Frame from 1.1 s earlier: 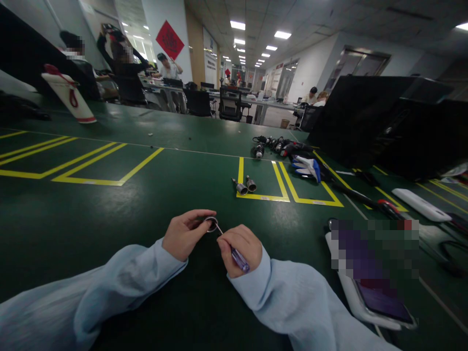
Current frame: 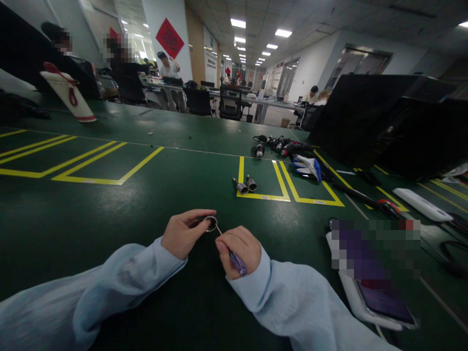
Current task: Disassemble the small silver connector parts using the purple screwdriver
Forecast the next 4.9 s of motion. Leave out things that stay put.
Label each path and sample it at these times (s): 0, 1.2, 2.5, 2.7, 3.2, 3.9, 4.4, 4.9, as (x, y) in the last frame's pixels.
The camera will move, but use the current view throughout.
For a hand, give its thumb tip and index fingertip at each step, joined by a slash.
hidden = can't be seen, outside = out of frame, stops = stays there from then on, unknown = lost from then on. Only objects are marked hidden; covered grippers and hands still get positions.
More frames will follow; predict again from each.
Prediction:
purple screwdriver: (234, 256) (248, 227) (243, 235) (239, 241) (235, 250) (239, 244) (234, 254) (234, 255)
silver connector: (210, 223) (207, 214) (214, 217) (214, 218) (214, 224) stops
right hand: (222, 244)/(216, 247) (237, 215)/(234, 232) (230, 227)/(223, 236) (225, 233)/(219, 239) (221, 244)/(216, 247) (223, 239)/(219, 241) (218, 246)/(214, 249) (217, 246)/(214, 249)

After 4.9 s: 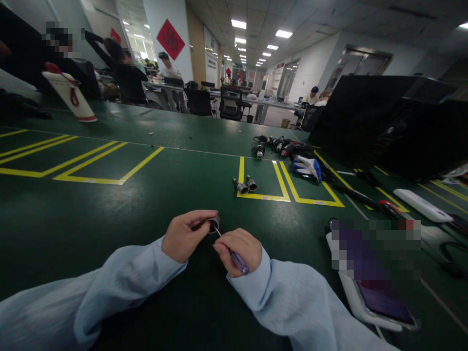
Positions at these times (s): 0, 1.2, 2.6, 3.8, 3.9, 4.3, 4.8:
purple screwdriver: (234, 255) (255, 202) (261, 182) (266, 234) (264, 234) (252, 234) (263, 229)
silver connector: (212, 224) (202, 182) (232, 157) stops
silver connector: (241, 187) (241, 187) (237, 247) (209, 248) (210, 249) (215, 244) (221, 232)
silver connector: (252, 184) (252, 184) (256, 186) (263, 178) stops
left hand: (213, 224)/(219, 215) (207, 184)/(204, 174) (235, 256)/(242, 239) (209, 259)/(218, 242) (209, 263)/(218, 247) (215, 258)/(220, 241) (221, 245)/(224, 225)
right hand: (218, 246)/(214, 249) (248, 195)/(245, 194) (258, 186)/(256, 183) (249, 221)/(244, 246) (248, 221)/(246, 249) (239, 225)/(241, 253) (263, 214)/(254, 236)

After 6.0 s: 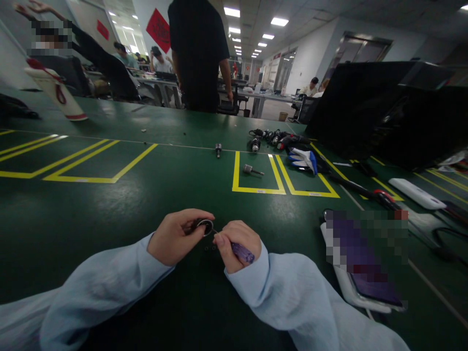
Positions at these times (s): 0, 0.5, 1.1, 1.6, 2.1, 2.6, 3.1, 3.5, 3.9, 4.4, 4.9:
purple screwdriver: (235, 248) (243, 241) (237, 232) (244, 224) (235, 242) (238, 237) (240, 236) (239, 238) (237, 239) (236, 241) (238, 242)
silver connector: (204, 227) (202, 227) (202, 218) (203, 219) (206, 220) (205, 222) stops
left hand: (207, 228)/(214, 219) (207, 227)/(213, 218) (207, 223)/(212, 209) (206, 225)/(211, 208) (210, 225)/(213, 209) (210, 225)/(215, 212) stops
right hand: (218, 239)/(214, 248) (226, 228)/(221, 247) (221, 223)/(223, 247) (238, 211)/(231, 233) (219, 235)/(214, 244) (221, 229)/(216, 243) (224, 227)/(218, 243) (222, 230)/(216, 243) (220, 230)/(214, 243) (219, 233)/(214, 246) (219, 234)/(214, 248)

